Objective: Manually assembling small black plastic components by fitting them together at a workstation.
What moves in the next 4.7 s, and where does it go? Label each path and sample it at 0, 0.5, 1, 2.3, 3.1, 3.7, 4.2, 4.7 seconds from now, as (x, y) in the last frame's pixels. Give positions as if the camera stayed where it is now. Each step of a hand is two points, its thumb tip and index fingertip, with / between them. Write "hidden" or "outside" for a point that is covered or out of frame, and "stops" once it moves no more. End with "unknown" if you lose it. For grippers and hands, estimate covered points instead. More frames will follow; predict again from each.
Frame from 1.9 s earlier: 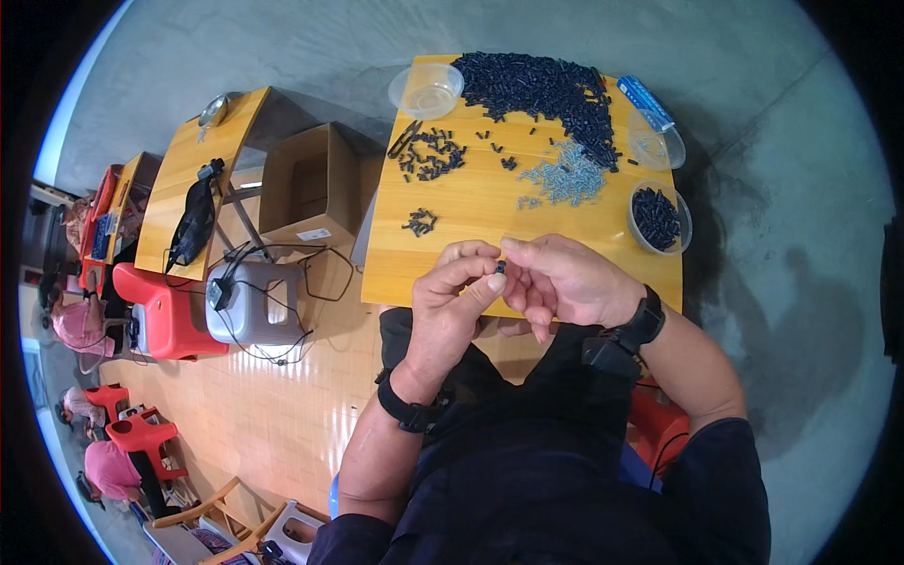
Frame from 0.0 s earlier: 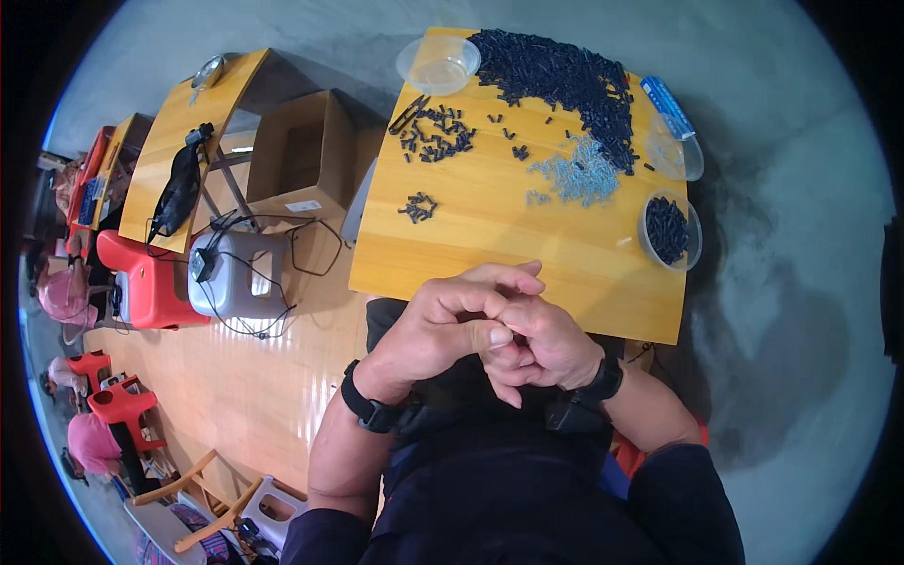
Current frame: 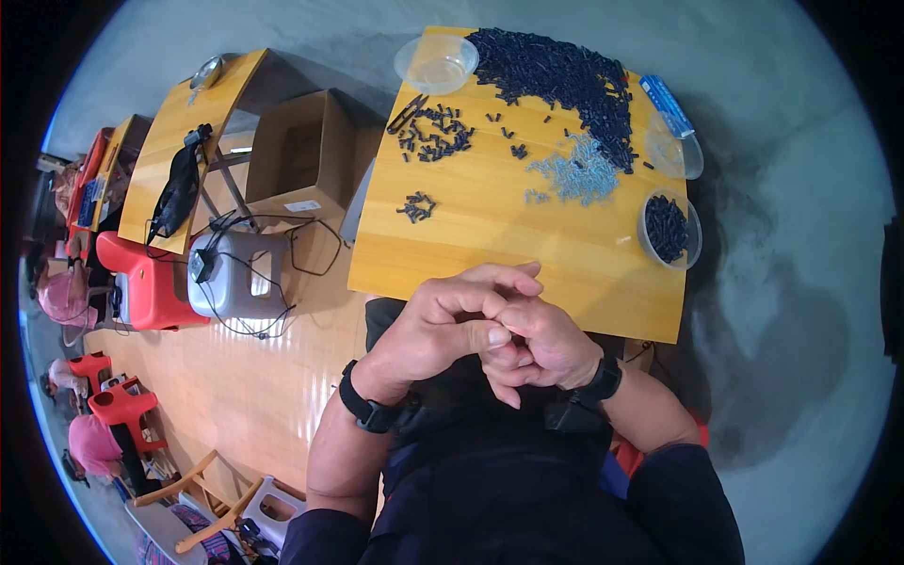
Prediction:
small black plastic assembly: hidden (517, 315) hidden (654, 204) hidden hidden hidden hidden
small black plastic sleeve: hidden hidden hidden hidden (522, 154) (504, 231) (483, 245) (467, 256)
left hand: (508, 338)/(527, 324) (517, 326)/(531, 314) (519, 340)/(535, 329) (457, 251)/(455, 246) (460, 252)/(455, 252) (481, 253)/(481, 232) (473, 261)/(484, 266) (466, 260)/(469, 260)
right hand: (494, 294)/(515, 342) (508, 285)/(518, 336) (510, 307)/(516, 353) (641, 206)/(648, 201) (523, 165)/(529, 162) (507, 239)/(511, 230) (487, 281)/(490, 274) (535, 176)/(538, 181)

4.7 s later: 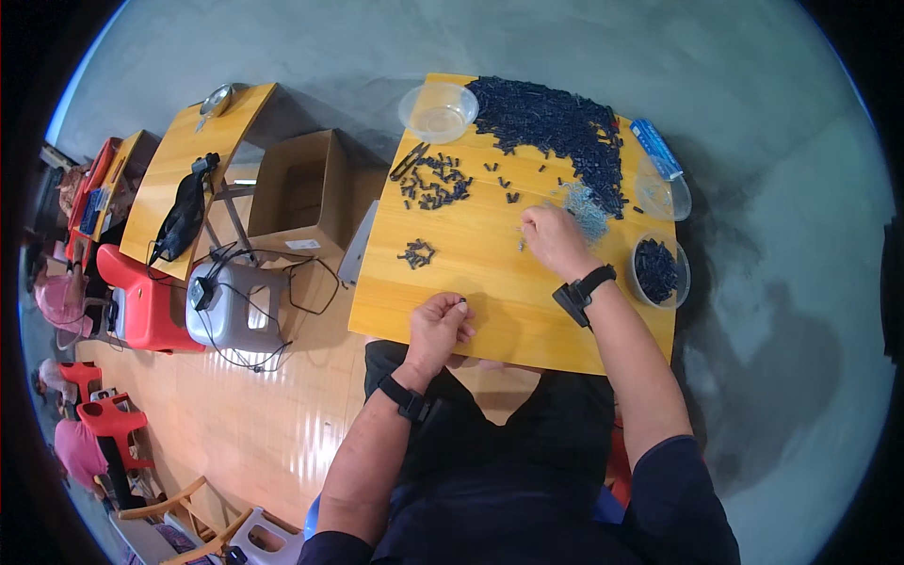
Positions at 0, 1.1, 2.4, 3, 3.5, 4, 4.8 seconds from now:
small black plastic sleeve: (463, 299) (458, 296) (492, 324) (492, 319) (491, 314) (490, 318) hidden
left hand: (462, 304)/(465, 304) (456, 303)/(464, 302) (486, 331)/(494, 328) (484, 325)/(492, 329) (484, 320)/(497, 319) (485, 320)/(496, 321) (480, 322)/(484, 320)
right hand: (529, 222)/(532, 227) (513, 221)/(519, 222) (497, 316)/(496, 326) (491, 316)/(491, 321) (507, 314)/(494, 309) (502, 322)/(497, 319) (485, 321)/(479, 317)

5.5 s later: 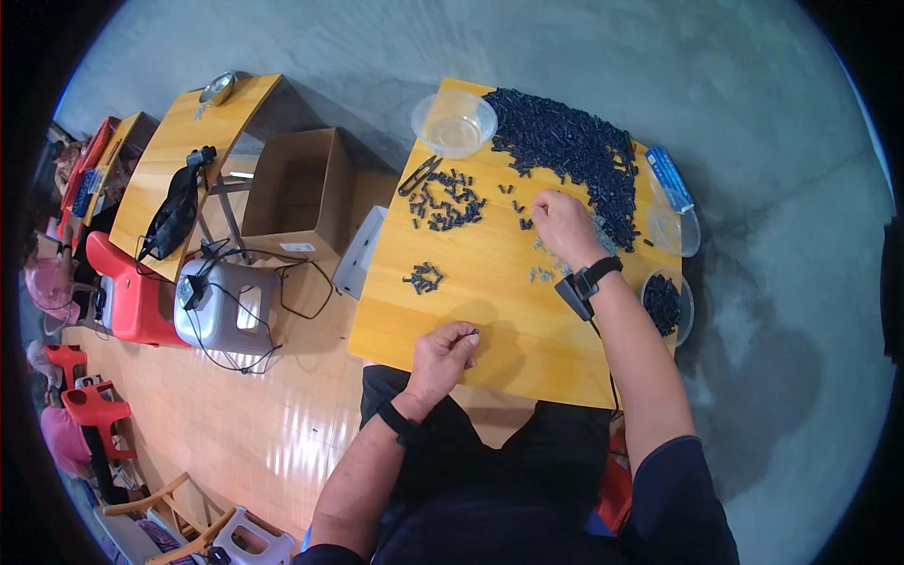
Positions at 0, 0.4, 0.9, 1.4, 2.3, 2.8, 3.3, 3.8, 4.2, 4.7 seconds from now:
small black plastic sleeve: hidden (476, 332) (473, 328) (471, 326) (511, 360) (509, 362) (515, 365) (520, 368) (526, 382) (525, 367)
left hand: (474, 337)/(477, 335) (475, 338)/(476, 334) (472, 335)/(474, 334) (470, 334)/(473, 331) (505, 370)/(512, 362) (504, 367)/(512, 363) (508, 371)/(518, 368) (512, 374)/(522, 369) (517, 385)/(529, 383) (521, 382)/(527, 369)
right hand: (539, 208)/(539, 209) (518, 202)/(523, 205) (522, 201)/(524, 204) (541, 258)/(536, 261) (531, 361)/(525, 354) (526, 363)/(521, 359) (529, 365)/(519, 359) (534, 369)/(522, 362) (536, 383)/(529, 377) (567, 326)/(533, 388)

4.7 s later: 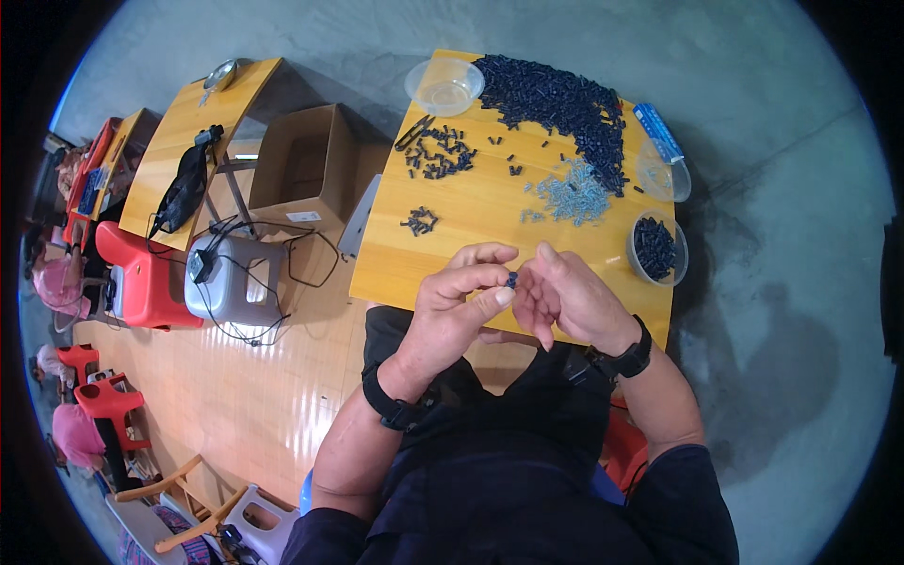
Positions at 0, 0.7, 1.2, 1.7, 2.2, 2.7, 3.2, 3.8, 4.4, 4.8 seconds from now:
left hand: (509, 295)/(514, 283) (510, 294)/(522, 297) (510, 296)/(524, 282) (504, 304)/(515, 293) (479, 287)/(478, 278) (466, 283)/(465, 277) stops
right hand: (548, 237)/(523, 306) (518, 258)/(527, 318) (509, 267)/(520, 313) (517, 272)/(508, 318) (644, 231)/(651, 235) (545, 196)/(546, 199) (545, 214)/(545, 211) (542, 215)/(541, 215) (526, 170)/(525, 166) (516, 177)/(521, 172)

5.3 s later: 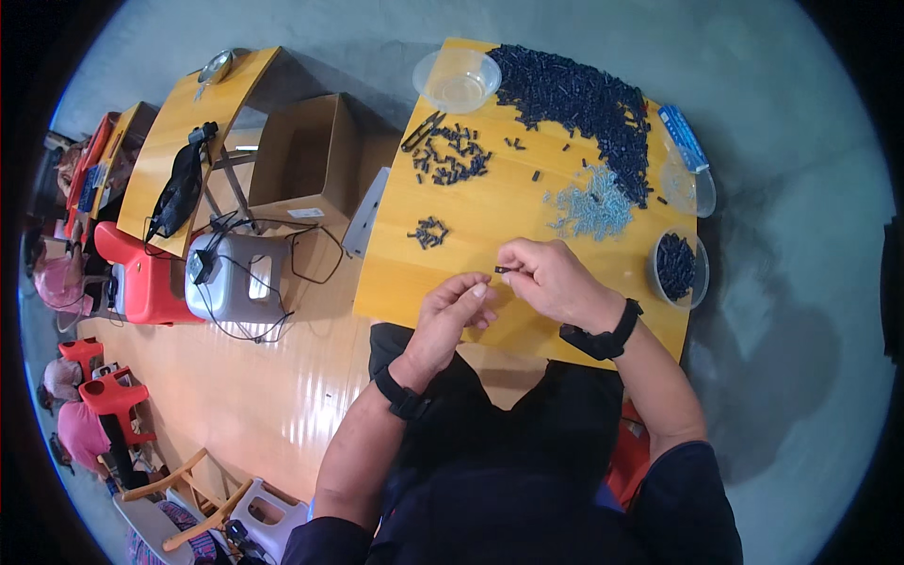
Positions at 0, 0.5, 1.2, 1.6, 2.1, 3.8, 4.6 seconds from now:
small black plastic sleeve: (503, 268) (504, 325) (496, 314) (496, 311) (493, 309) (494, 309) (507, 306)
left hand: (477, 288)/(486, 282) (498, 327)/(503, 326) (493, 318)/(497, 319) (491, 315)/(495, 315) (488, 314)/(492, 312) (489, 314)/(493, 310) (502, 313)/(510, 303)
right hand: (513, 269)/(509, 264) (513, 333)/(506, 329) (570, 260)/(568, 257) (569, 247)/(570, 244) (569, 239)/(567, 234) (562, 254)/(560, 256) (544, 316)/(532, 320)

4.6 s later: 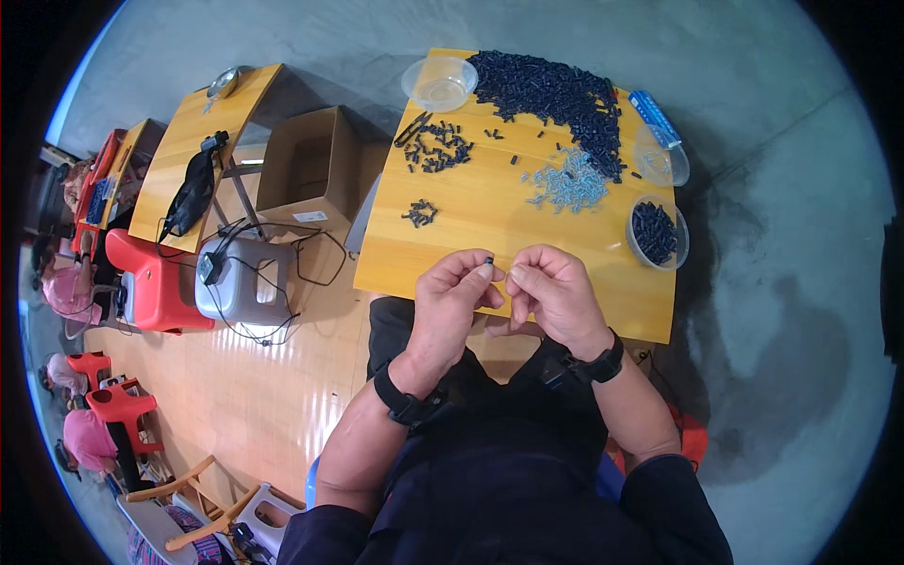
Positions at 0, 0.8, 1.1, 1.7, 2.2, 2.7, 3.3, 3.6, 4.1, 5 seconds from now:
small black plastic sleeve: (489, 260) (506, 274) (512, 281) (510, 288) (507, 304) (506, 291) (499, 273) (480, 272) (482, 274) (500, 271)
tiny light blue insert: hidden (534, 262) (525, 274) (513, 286) hidden hidden hidden hidden hidden hidden
left hand: (484, 266)/(492, 258) (498, 281)/(508, 269) (501, 288)/(511, 273) (500, 292)/(511, 285) (510, 311)/(517, 307) (505, 297)/(511, 295) (498, 283)/(502, 279) (481, 279)/(483, 275) (481, 280)/(483, 278) (499, 280)/(505, 274)
right hand: (521, 265)/(512, 271) (551, 259)/(541, 257) (536, 273)/(527, 271) (525, 284)/(515, 282) (523, 302)/(514, 296) (522, 291)/(518, 286) (527, 239)/(525, 242) (556, 153)/(554, 156) (545, 137)/(551, 139) (514, 256)/(510, 258)

